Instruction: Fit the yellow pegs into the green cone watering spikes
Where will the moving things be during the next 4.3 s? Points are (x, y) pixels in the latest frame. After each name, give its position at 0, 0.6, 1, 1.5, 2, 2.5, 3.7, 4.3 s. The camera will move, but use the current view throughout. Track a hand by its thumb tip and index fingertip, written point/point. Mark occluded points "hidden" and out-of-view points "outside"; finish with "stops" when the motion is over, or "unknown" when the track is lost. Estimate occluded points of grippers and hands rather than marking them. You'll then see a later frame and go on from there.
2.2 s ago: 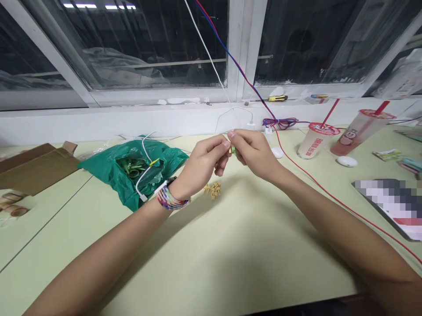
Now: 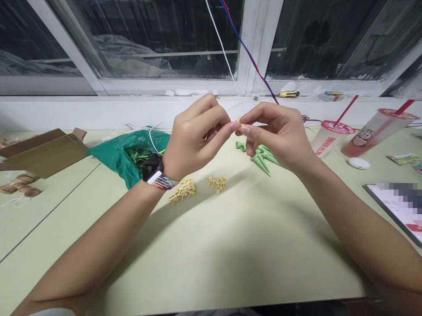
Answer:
yellow T-shaped valve piece: (237, 122) (219, 114) (205, 144) (185, 177) hidden hidden hidden hidden
small yellow peg: (240, 127) (239, 129) (220, 172) hidden hidden hidden hidden hidden
left hand: (238, 124)/(226, 137) (219, 98)/(200, 129) (200, 147)/(199, 151) (181, 175)/(181, 179) (191, 179)/(196, 173) (198, 202)/(206, 190) (195, 197)/(203, 193) (195, 195)/(202, 189)
right hand: (241, 129)/(243, 129) (237, 132)/(243, 131) (221, 172)/(220, 174) (221, 178)/(218, 180) (212, 203)/(203, 194) (211, 193)/(207, 196) (254, 167)/(252, 163) (254, 171)/(251, 169)

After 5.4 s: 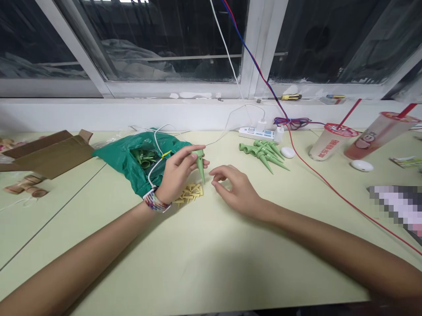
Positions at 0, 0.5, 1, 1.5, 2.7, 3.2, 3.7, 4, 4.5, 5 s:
green cone watering spike: (200, 165) (196, 161) (197, 161) (206, 170) (220, 178) (221, 181) (221, 178) (222, 181) (223, 184) (218, 177)
yellow T-shaped valve piece: hidden (204, 192) (206, 192) (223, 176) (226, 170) (226, 174) (229, 171) (229, 174) (231, 178) (225, 171)
left hand: (198, 154)/(205, 148) (195, 150)/(200, 145) (195, 150)/(200, 146) (207, 158)/(212, 154) (222, 176)/(220, 167) (222, 176)/(222, 167) (224, 177)/(222, 167) (226, 181)/(222, 171) (226, 185)/(223, 177) (223, 176)/(221, 165)
right hand: (215, 183)/(210, 180) (211, 191)/(210, 193) (212, 189)/(209, 193) (223, 180)/(227, 174) (229, 171)/(229, 173) (232, 180)/(226, 179) (226, 177)/(230, 178) (226, 179)/(229, 181) (227, 183)/(230, 186) (243, 189)/(243, 189)

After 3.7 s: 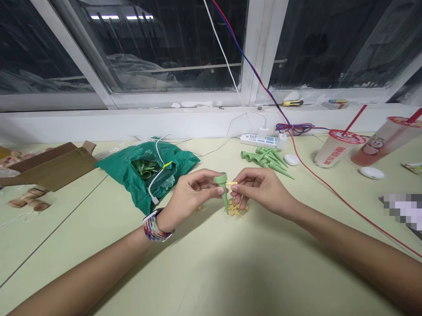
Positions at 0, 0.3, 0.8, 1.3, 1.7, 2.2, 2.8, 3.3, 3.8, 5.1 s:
small yellow peg: hidden hidden hidden hidden (247, 210) (248, 188) (238, 186) (239, 187) (237, 191) (236, 193)
left hand: (227, 190)/(224, 178) (228, 194)/(225, 183) (229, 198)/(226, 189) (225, 189)/(224, 177) (226, 189)/(225, 178) (225, 186)/(221, 174) (229, 189)/(219, 179) (229, 191)/(219, 181) (233, 197)/(220, 186) (234, 196)/(219, 187)
right hand: (228, 192)/(233, 191) (229, 194)/(232, 194) (230, 198)/(233, 199) (247, 202)/(247, 201) (258, 207)/(249, 213) (251, 193)/(250, 191) (242, 191)/(241, 192) (239, 192)/(237, 192) (238, 195)/(235, 195) (238, 198)/(235, 192)

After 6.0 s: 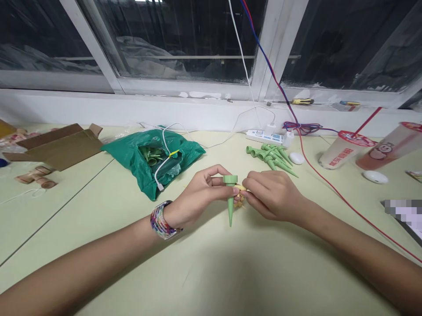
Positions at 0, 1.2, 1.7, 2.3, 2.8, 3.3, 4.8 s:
green cone watering spike: (231, 196) (235, 195) (231, 192) (239, 185) (240, 194) (236, 182) (237, 189)
left hand: (242, 189)/(232, 184) (245, 189)/(240, 174) (245, 200)/(242, 183) (242, 195)/(239, 180) (250, 195)/(249, 203) (244, 193)/(237, 198) (250, 190)/(244, 194)
right hand: (244, 189)/(252, 197) (247, 193)/(250, 200) (244, 199)/(251, 207) (245, 188)/(258, 203) (247, 194)/(250, 203) (242, 181)/(259, 198) (240, 177)/(247, 199)

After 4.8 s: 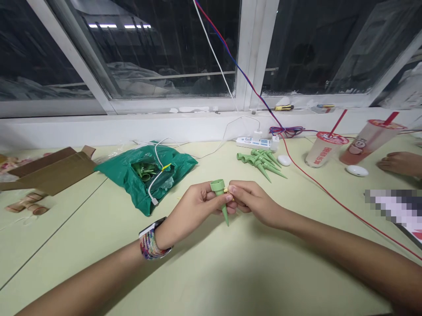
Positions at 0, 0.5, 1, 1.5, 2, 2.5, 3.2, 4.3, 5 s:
green cone watering spike: (220, 197) (220, 184) (224, 177) (229, 178) (225, 170) stops
yellow T-shaped valve piece: (226, 190) (221, 176) (223, 172) (228, 174) hidden hidden hidden hidden hidden
small yellow peg: (228, 190) (223, 174) hidden hidden hidden hidden hidden hidden hidden
green cone watering spike: hidden hidden hidden hidden (260, 163) (258, 166) (199, 172) (203, 179) (201, 179)
left hand: (238, 197)/(235, 201) (224, 181)/(219, 178) (217, 181)/(213, 171) (215, 187)/(218, 183) (214, 187)/(219, 184) (216, 186)/(219, 184) (198, 153)/(194, 156) (205, 167)/(213, 168) (204, 168)/(211, 170)
right hand: (228, 185)/(237, 205) (226, 192)/(237, 191) (237, 182)/(235, 181) (243, 180)/(242, 181) (260, 166)/(261, 165) (262, 170)/(260, 166) (210, 208)/(210, 201) (235, 181)/(230, 180) (241, 179)/(239, 183)

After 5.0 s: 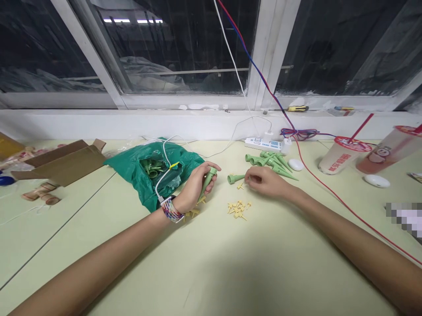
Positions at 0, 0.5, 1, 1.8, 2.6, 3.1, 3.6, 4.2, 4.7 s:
green cone watering spike: (208, 180) (212, 184) (227, 191) (229, 192) (230, 191) (222, 182) (224, 191) (224, 193) (227, 188)
yellow T-shaped valve piece: (241, 185) (236, 180) (245, 179) (235, 184) (233, 182) (229, 178) (231, 184) (231, 185) (234, 186)
small yellow peg: hidden hidden hidden hidden hidden hidden (251, 198) (244, 183) (239, 187)
left hand: (212, 168)/(219, 170) (217, 169)/(224, 172) (228, 176)/(229, 174) (231, 179)/(233, 175) (235, 179)/(234, 171) (229, 171)/(228, 166) (229, 175)/(229, 172) (229, 176)/(227, 174) (234, 182)/(229, 173)
right hand: (249, 182)/(246, 185) (240, 180)/(234, 180) (242, 182)/(245, 178) (233, 186)/(234, 185) (233, 184)/(235, 183) (252, 204)/(247, 197) (258, 200)/(257, 199) (243, 186)/(247, 184) (236, 187)/(242, 190)

